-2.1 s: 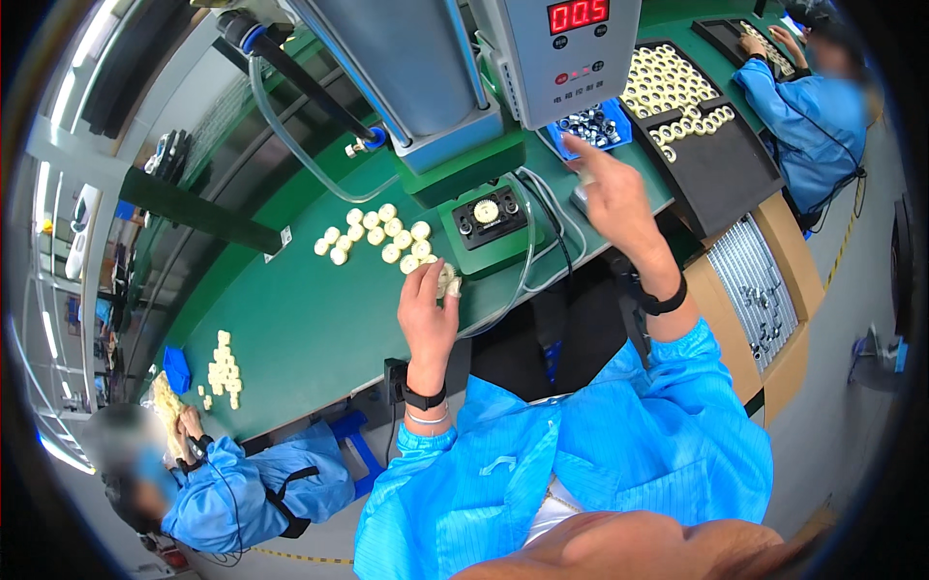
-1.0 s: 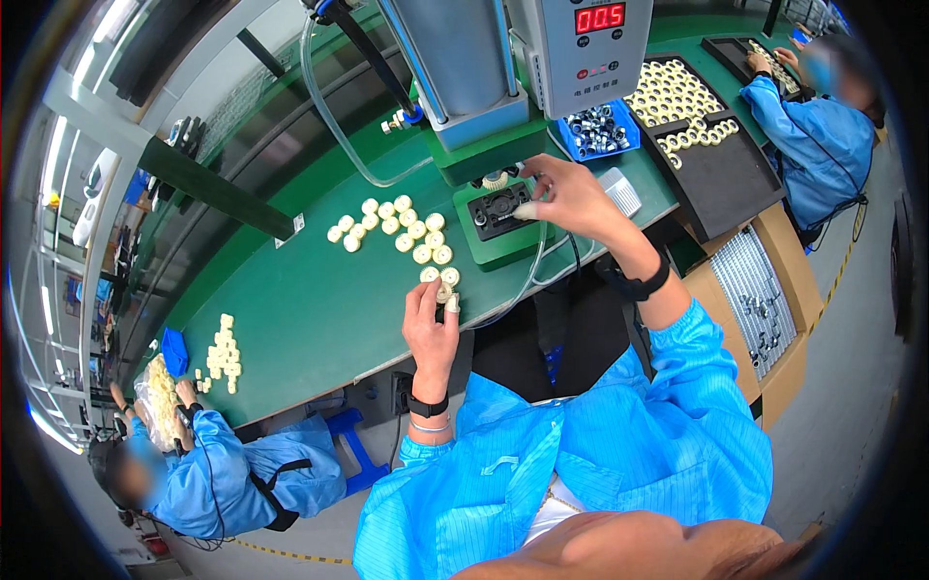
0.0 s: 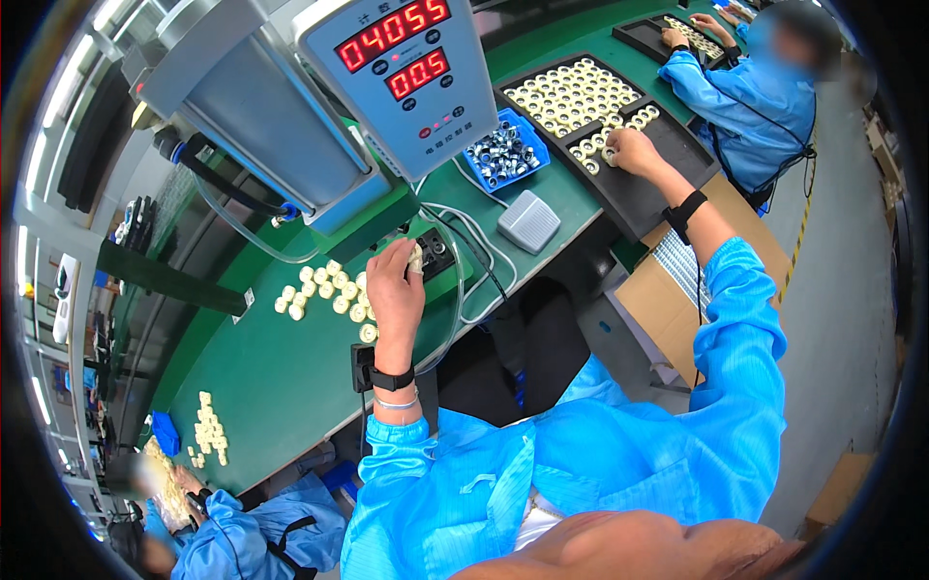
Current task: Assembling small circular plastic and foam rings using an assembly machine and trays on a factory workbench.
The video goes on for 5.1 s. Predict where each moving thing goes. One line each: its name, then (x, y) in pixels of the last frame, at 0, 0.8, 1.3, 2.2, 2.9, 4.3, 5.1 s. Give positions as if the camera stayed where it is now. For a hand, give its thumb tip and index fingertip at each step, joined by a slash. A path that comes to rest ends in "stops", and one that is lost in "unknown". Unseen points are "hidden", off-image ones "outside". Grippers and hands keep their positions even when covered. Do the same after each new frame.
small metal insert: hidden hidden hidden hidden (525, 135) (516, 138) (399, 229)
left hand: (412, 263)/(410, 243) (372, 321)/(354, 299) (378, 343)/(370, 328) (374, 345)/(359, 329) (367, 352)/(357, 333) stops
right hand: (615, 155)/(609, 142) (559, 199)/(548, 174) (520, 156)/(513, 146) (540, 130)/(534, 125) (529, 141)/(521, 130) (513, 149)/(516, 135) (404, 237)/(401, 212)

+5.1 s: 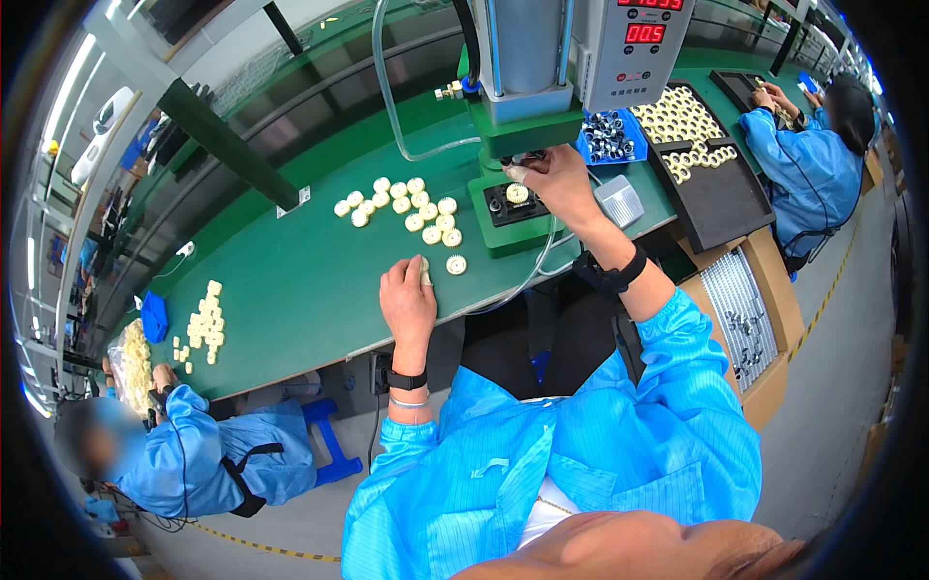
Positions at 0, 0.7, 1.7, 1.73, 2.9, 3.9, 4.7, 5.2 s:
cream plastic ring: (517, 193) (517, 193) (517, 193) (517, 193) (690, 159) hidden hidden hidden
bunch of cream plastic rings: (405, 204) (405, 204) (405, 204) (405, 204) (405, 204) (405, 204) (443, 211) (445, 207)
left hand: (420, 279)/(419, 257) (420, 279)/(418, 256) (422, 279)/(421, 256) (423, 278)/(421, 256) (415, 284)/(413, 258) (349, 250)/(330, 223) (418, 222)/(396, 194) (221, 313)/(201, 302)
right hand: (514, 172)/(518, 149) (520, 164)/(523, 141) (610, 214)/(611, 192) (611, 214)/(612, 192) (688, 167)/(687, 159) (615, 240)/(606, 210) (440, 193)/(423, 180) (292, 303)/(268, 268)

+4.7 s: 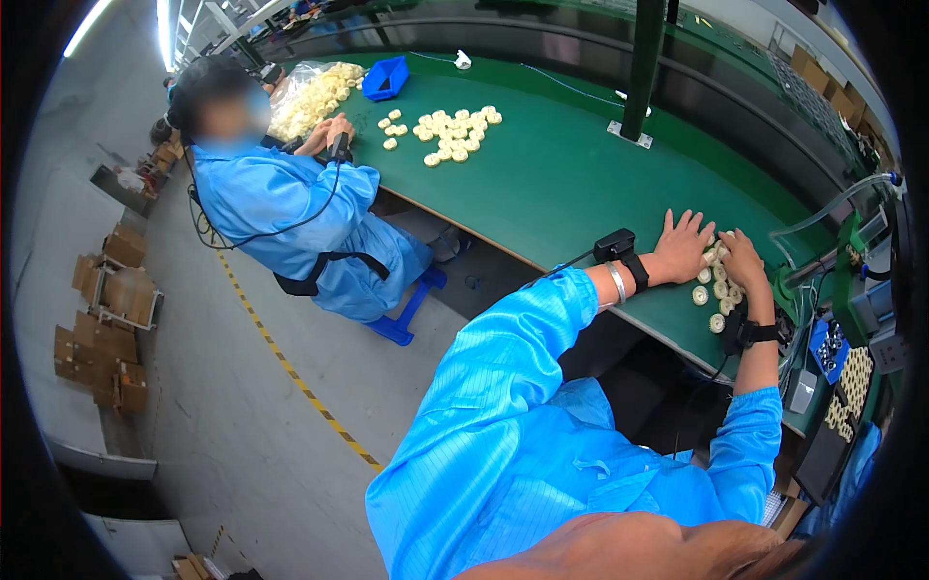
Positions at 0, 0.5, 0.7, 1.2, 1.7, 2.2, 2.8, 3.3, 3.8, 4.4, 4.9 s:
bunch of cream plastic rings: (456, 133) (456, 133) (471, 132) (465, 140) (575, 188) (690, 252) (699, 226) (699, 226) (699, 226) (709, 233) (729, 252)
left hand: (704, 259)/(708, 223) (473, 136)/(460, 109) (468, 128)/(457, 104) (469, 136)/(467, 113) (573, 175)/(573, 148) (683, 223)/(683, 199) (535, 132)/(515, 114) (594, 184)/(592, 161) (682, 304)/(697, 274) (704, 231)/(705, 193) (714, 254)/(727, 227)
right hand: (726, 255)/(722, 232) (595, 211)/(600, 164) (527, 157)/(533, 117) (485, 142)/(478, 120) (588, 191)/(588, 162) (695, 244)/(695, 221) (640, 287)/(647, 254) (686, 319)/(697, 281) (749, 393)/(768, 371) (758, 420)/(776, 400) (706, 360)/(717, 346)

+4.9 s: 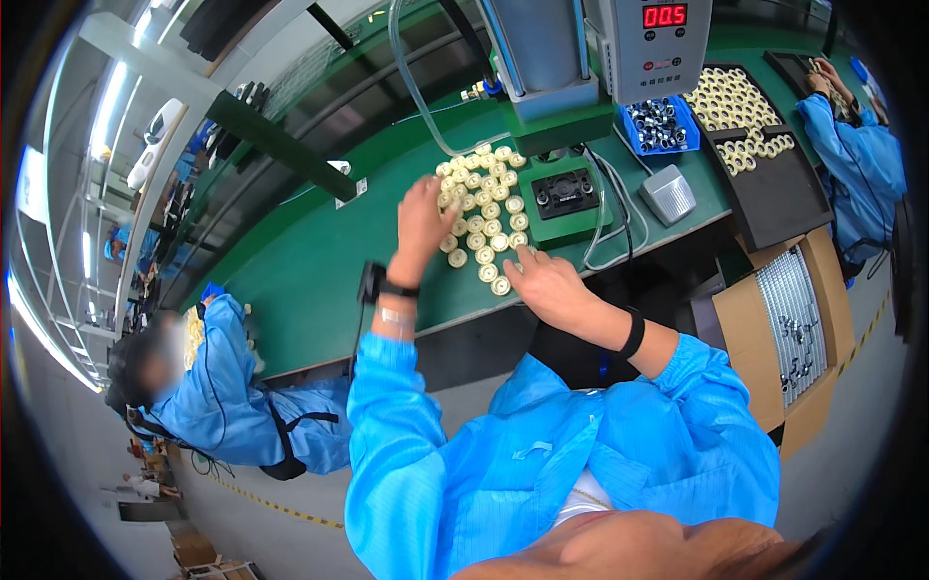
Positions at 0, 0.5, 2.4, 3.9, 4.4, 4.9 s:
cream plastic ring: (501, 286) (467, 275) hidden (557, 188) stops
left hand: (460, 208)/(448, 179) (474, 294)/(476, 271) (560, 212)/(560, 184) (521, 248)/(518, 231) (561, 243)/(555, 221) (582, 234)/(575, 207)
right hand: (527, 289)/(521, 272) (544, 273)/(532, 251) (583, 162)/(571, 150) (566, 161)/(559, 144) (589, 243)/(579, 203) (598, 222)/(595, 201)

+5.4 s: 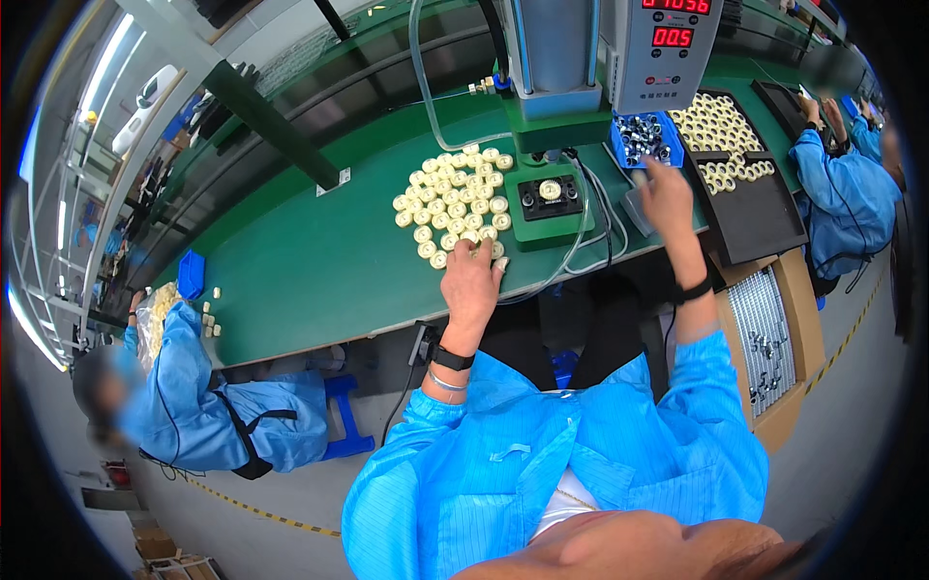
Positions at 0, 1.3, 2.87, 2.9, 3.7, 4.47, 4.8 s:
cream plastic ring: (550, 188) (551, 161) (744, 194) (747, 189) hidden hidden hidden
cream plastic ring: hidden (508, 263) (529, 206) (535, 199) (548, 191) stops
small metal insert: hidden hidden hidden hidden hidden (610, 169) (553, 162)
left hand: (496, 266)/(487, 240) (508, 274)/(516, 251) (524, 225)/(525, 197) (532, 216)/(532, 187) (539, 203)/(548, 183) (528, 268)/(528, 245) (501, 274)/(504, 252)
right hand: (639, 178)/(647, 158) (544, 178)/(553, 145) (740, 195)/(742, 184) (739, 193)/(742, 182) (636, 156)/(631, 150) (615, 170)/(612, 151) (562, 169)/(558, 159)

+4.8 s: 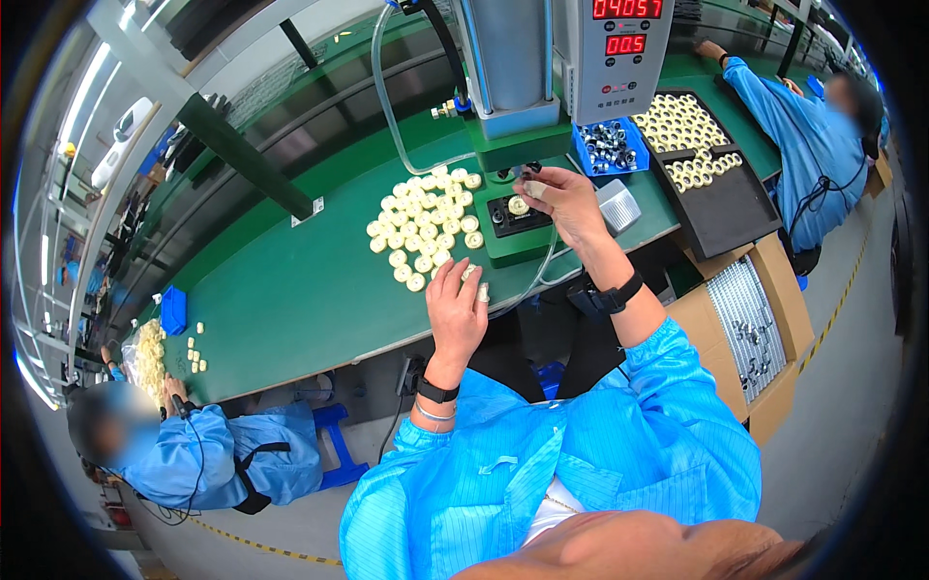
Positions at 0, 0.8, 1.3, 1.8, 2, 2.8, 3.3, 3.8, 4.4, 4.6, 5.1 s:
cream plastic ring: (518, 206) (518, 206) (518, 206) hidden hidden hidden (716, 177) (718, 182) hidden hidden hidden
cream plastic ring: (470, 273) (470, 273) (470, 273) (470, 273) (470, 273) (468, 280) (480, 245) (522, 204) stops
grey pedal switch: (615, 206) (614, 205) (614, 205) (612, 203) (633, 210) (641, 211) stops
left hand: (479, 291)/(479, 269) (470, 293)/(471, 273) (469, 293)/(465, 270) (469, 290)/(461, 272) (465, 292)/(460, 273) (462, 296)/(460, 278) (476, 265)/(470, 241) (514, 217)/(513, 198) (513, 232)/(521, 199) (484, 253)/(480, 215) (444, 301)/(437, 276)
right hand: (530, 183)/(526, 173) (581, 195)/(577, 171) (609, 230)/(613, 204) (609, 225)/(621, 184) (627, 229)/(641, 189) (572, 192)/(577, 176) (712, 182)/(717, 178) (715, 185)/(720, 172) (607, 161)/(604, 159) (613, 159)/(610, 157) (517, 177)/(510, 167)

